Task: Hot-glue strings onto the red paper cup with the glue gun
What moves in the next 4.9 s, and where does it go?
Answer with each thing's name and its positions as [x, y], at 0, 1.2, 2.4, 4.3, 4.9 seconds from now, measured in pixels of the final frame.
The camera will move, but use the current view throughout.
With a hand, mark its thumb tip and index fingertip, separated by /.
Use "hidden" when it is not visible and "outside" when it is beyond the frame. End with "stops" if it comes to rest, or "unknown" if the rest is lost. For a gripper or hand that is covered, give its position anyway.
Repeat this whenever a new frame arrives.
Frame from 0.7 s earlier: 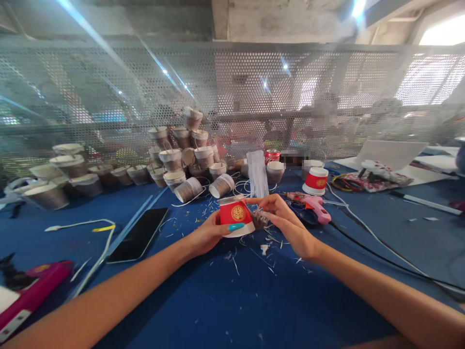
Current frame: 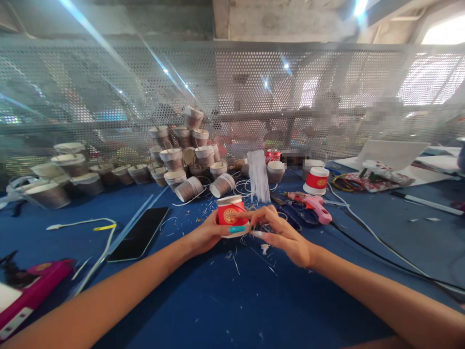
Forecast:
pink hot glue gun: [313, 204] [313, 204] [313, 204] hidden [273, 192]
right hand: [261, 234]/[254, 230] [265, 221]/[260, 219] [269, 225]/[266, 228] unknown

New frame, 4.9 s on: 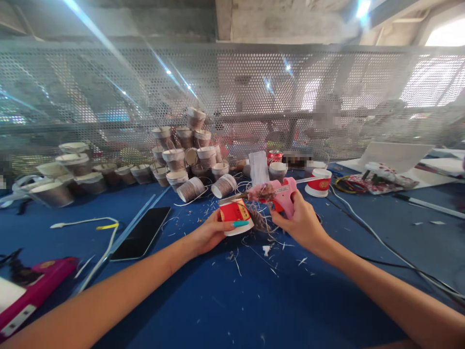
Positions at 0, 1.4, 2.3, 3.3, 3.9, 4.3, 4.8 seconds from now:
red paper cup: [235, 215] [236, 215] [237, 215] [240, 215] [236, 215] [237, 216] [222, 200]
pink hot glue gun: [276, 193] [277, 195] [319, 205] stops
bundle of brown twine: [264, 221] [264, 221] [264, 221] [264, 221] [264, 221] [264, 222] [258, 204]
left hand: [236, 226]/[242, 208] [237, 230]/[244, 208] [237, 228]/[244, 207] [235, 228]/[248, 209] [238, 231]/[246, 207] [236, 233]/[247, 211] [215, 209]/[231, 198]
right hand: [272, 210]/[286, 206] [277, 210]/[287, 205] [280, 206]/[279, 192] [278, 217]/[271, 221] [277, 206]/[269, 215] [261, 222]/[260, 205] [278, 210]/[273, 204]

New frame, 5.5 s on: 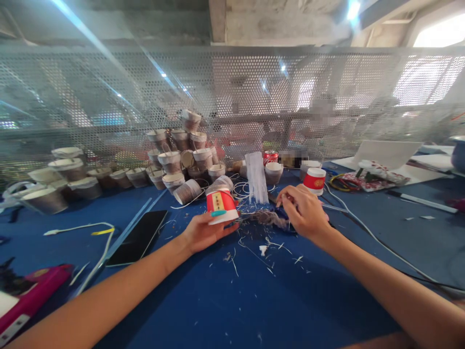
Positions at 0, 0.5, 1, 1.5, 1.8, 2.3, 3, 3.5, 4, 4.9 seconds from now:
red paper cup: [221, 205] [230, 213] [229, 210] [231, 211] [231, 212] [233, 211] [232, 211] [231, 209] [232, 212] [233, 213]
pink hot glue gun: [311, 204] [300, 200] [286, 189] [271, 190] [272, 193] [270, 194] [272, 194] [273, 192] [288, 190] [306, 200]
left hand: [214, 217]/[231, 199] [223, 228]/[237, 207] [222, 221]/[236, 208] [232, 222]/[237, 206] [232, 222]/[237, 207] [232, 223]/[237, 207] [231, 222]/[237, 207] [230, 222]/[236, 208] [230, 225]/[238, 208] [233, 225]/[241, 207]
right hand: [285, 199]/[280, 200] [303, 208]/[307, 209] [283, 186]/[293, 207] [263, 208]/[276, 204] [265, 208]/[276, 206] [266, 208]/[271, 203] [270, 207]/[273, 203] [273, 208]/[276, 206] [284, 199]/[292, 199] [256, 242]/[247, 228]

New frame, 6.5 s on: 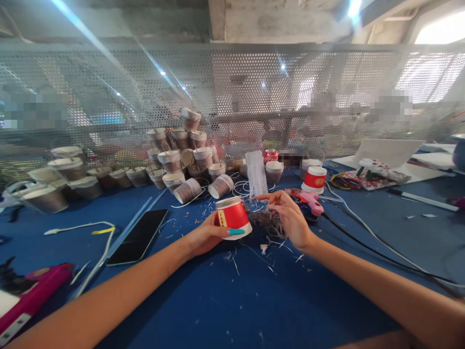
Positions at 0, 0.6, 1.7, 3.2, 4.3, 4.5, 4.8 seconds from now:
pink hot glue gun: [307, 199] [307, 199] [301, 195] [271, 192] stops
left hand: [232, 234]/[242, 208] [235, 232]/[243, 212] [236, 229]/[232, 196] [227, 225]/[239, 207] [234, 221]/[237, 204] [234, 222]/[237, 205] [234, 227]/[239, 210]
right hand: [274, 209]/[272, 206] [259, 237]/[255, 227] [296, 198]/[315, 190] [269, 207]/[280, 207] stops

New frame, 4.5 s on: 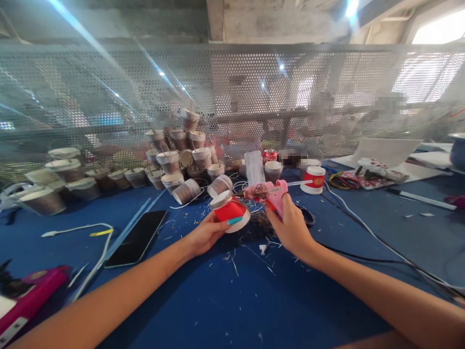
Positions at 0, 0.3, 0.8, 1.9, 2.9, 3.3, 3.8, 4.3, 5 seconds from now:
pink hot glue gun: [270, 194] [269, 194] [270, 194] [268, 194] [271, 190] [271, 191] [297, 197] [308, 202] [308, 202]
left hand: [233, 223]/[236, 205] [233, 227]/[238, 211] [229, 225]/[238, 210] [229, 224]/[239, 208] [229, 222]/[236, 209] [228, 224]/[237, 209] [227, 225]/[239, 209] [229, 225]/[243, 212] [231, 229]/[243, 212]
right hand: [268, 207]/[278, 210] [268, 207]/[277, 210] [264, 206]/[277, 209] [267, 208]/[276, 210] [273, 204]/[278, 206] [270, 202]/[278, 201] [295, 193]/[305, 189] [260, 236]/[248, 227] [270, 202]/[265, 206]

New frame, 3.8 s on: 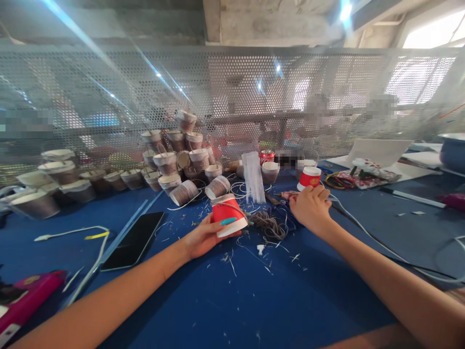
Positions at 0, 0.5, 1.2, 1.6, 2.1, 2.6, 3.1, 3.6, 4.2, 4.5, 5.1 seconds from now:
pink hot glue gun: [294, 197] [304, 202] stops
left hand: [224, 226]/[236, 210] [226, 226]/[241, 213] [229, 230]/[240, 213] [229, 226]/[240, 211] [234, 232]/[242, 213] [230, 229]/[240, 212] [234, 236]/[241, 216] [229, 234]/[241, 212] [235, 235]/[239, 212] [235, 238]/[240, 214] [226, 235]/[238, 211]
right hand: [291, 194]/[301, 190] [257, 235]/[246, 227] [267, 202]/[262, 206] [271, 208]/[271, 203] [257, 220]/[253, 215] [266, 213]/[264, 210] [255, 236]/[250, 226] [270, 210]/[269, 209] [256, 236]/[252, 234] [256, 232]/[251, 225] [267, 203]/[266, 205]

